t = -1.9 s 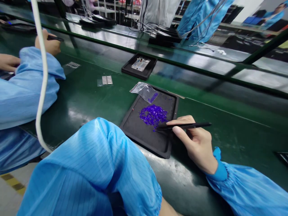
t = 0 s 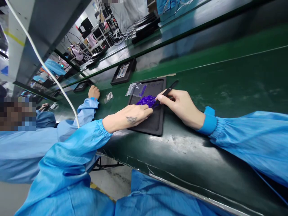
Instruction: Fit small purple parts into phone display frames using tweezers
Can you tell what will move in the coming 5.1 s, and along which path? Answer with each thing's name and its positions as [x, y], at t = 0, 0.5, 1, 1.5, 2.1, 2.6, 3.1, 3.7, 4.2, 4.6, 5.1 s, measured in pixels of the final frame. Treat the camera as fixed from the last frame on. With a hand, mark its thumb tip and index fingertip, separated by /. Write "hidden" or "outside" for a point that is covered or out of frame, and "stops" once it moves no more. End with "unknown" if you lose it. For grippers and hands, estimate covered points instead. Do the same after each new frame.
black tweezers: [166, 93] [164, 95] [160, 99] [164, 95] [163, 95] [160, 99] [164, 96] [161, 97] [163, 96] stops
left hand: [146, 115]/[146, 118] [142, 116]/[143, 118] [144, 116]/[146, 118] [150, 117]/[149, 119] [147, 118]/[147, 119] [143, 115]/[146, 115] [147, 113]/[149, 115] [147, 114]/[146, 117] [143, 114]/[144, 116] [140, 116]/[147, 115] [132, 112]/[141, 108]
right hand: [157, 96]/[155, 99] [155, 97]/[152, 100] [153, 101]/[151, 103] [154, 99]/[154, 101] [155, 98]/[156, 101] [153, 102]/[151, 103] [156, 97]/[154, 100] [154, 100]/[151, 101] [155, 98]/[152, 101] [156, 97]/[154, 100] [156, 97]/[155, 100]

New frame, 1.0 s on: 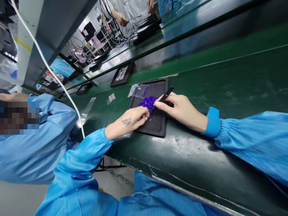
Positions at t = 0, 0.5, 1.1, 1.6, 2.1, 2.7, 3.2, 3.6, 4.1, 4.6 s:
black tweezers: [162, 100] [166, 96] [165, 96] [162, 100] [166, 96] [164, 98] [165, 97] stops
left hand: [146, 117]/[148, 119] [153, 118]/[151, 120] [149, 119]/[149, 120] [145, 116]/[148, 116] [150, 114]/[152, 116] [149, 115]/[148, 118] [146, 115]/[147, 117] [143, 117]/[150, 116] [134, 113]/[144, 109] [131, 117]/[143, 113]

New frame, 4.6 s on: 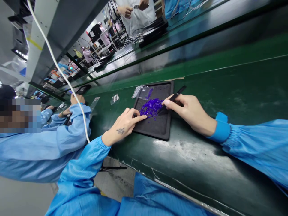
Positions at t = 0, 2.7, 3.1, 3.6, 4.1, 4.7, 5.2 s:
black tweezers: [172, 98] [166, 104] [168, 101] [174, 96] [174, 96] [167, 103] [167, 103]
left hand: [134, 119]/[147, 115] [203, 186]/[228, 164] unknown
right hand: [164, 100]/[162, 104] [159, 108]/[157, 107] [160, 105]/[160, 105] [164, 98]/[163, 102] [165, 98]/[161, 101] [159, 106]/[156, 105] [159, 106]/[156, 107]

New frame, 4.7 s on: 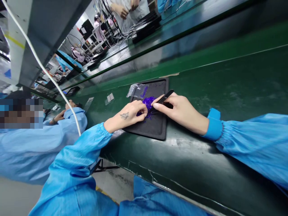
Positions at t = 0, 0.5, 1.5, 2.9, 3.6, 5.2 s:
black tweezers: [162, 100] [162, 101] [169, 93] [282, 131] hidden outside
left hand: [145, 113]/[145, 115] [146, 114]/[145, 116] [137, 117]/[135, 119] unknown
right hand: [154, 104]/[150, 103] [153, 105]/[151, 105] [158, 96]/[157, 99] [267, 139]/[249, 132] outside [256, 86]/[243, 93]

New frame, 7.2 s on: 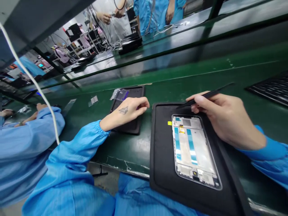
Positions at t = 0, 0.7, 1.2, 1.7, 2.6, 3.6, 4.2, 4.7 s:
black tweezers: [205, 97] [200, 97] [202, 84] [206, 65] [196, 86] [194, 87] [197, 93] [195, 95]
left hand: [146, 108]/[147, 110] [140, 121]/[138, 124] [138, 121]/[142, 124] [176, 102]/[175, 104] [175, 99]/[172, 105] [177, 100]/[173, 107] [198, 203]/[213, 176] [197, 183]/[193, 152]
right hand: [192, 96]/[189, 100] [187, 99]/[187, 101] unknown

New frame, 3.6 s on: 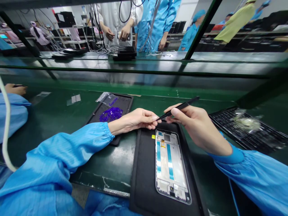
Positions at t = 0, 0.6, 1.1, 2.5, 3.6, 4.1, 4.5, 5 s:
black tweezers: [178, 109] [178, 113] [177, 115] [177, 118] [175, 121] [174, 121] [180, 118] [206, 104]
silver phone display frame with blue strips: [171, 165] [170, 164] [173, 160] [172, 158] [172, 158] [172, 159] [168, 162] [168, 160]
left hand: [165, 117]/[159, 121] outside/[183, 188] [173, 198]/[171, 166] [174, 196]/[167, 164] [173, 196]/[168, 163] [172, 198]/[167, 167] [163, 193]/[164, 172] outside/[145, 197]
right hand: [169, 109]/[166, 111] [169, 114]/[168, 117] [168, 113]/[167, 118] [168, 120]/[164, 120] [166, 123]/[162, 124] [167, 123]/[163, 123] [172, 119]/[168, 119] [198, 100]/[192, 104]

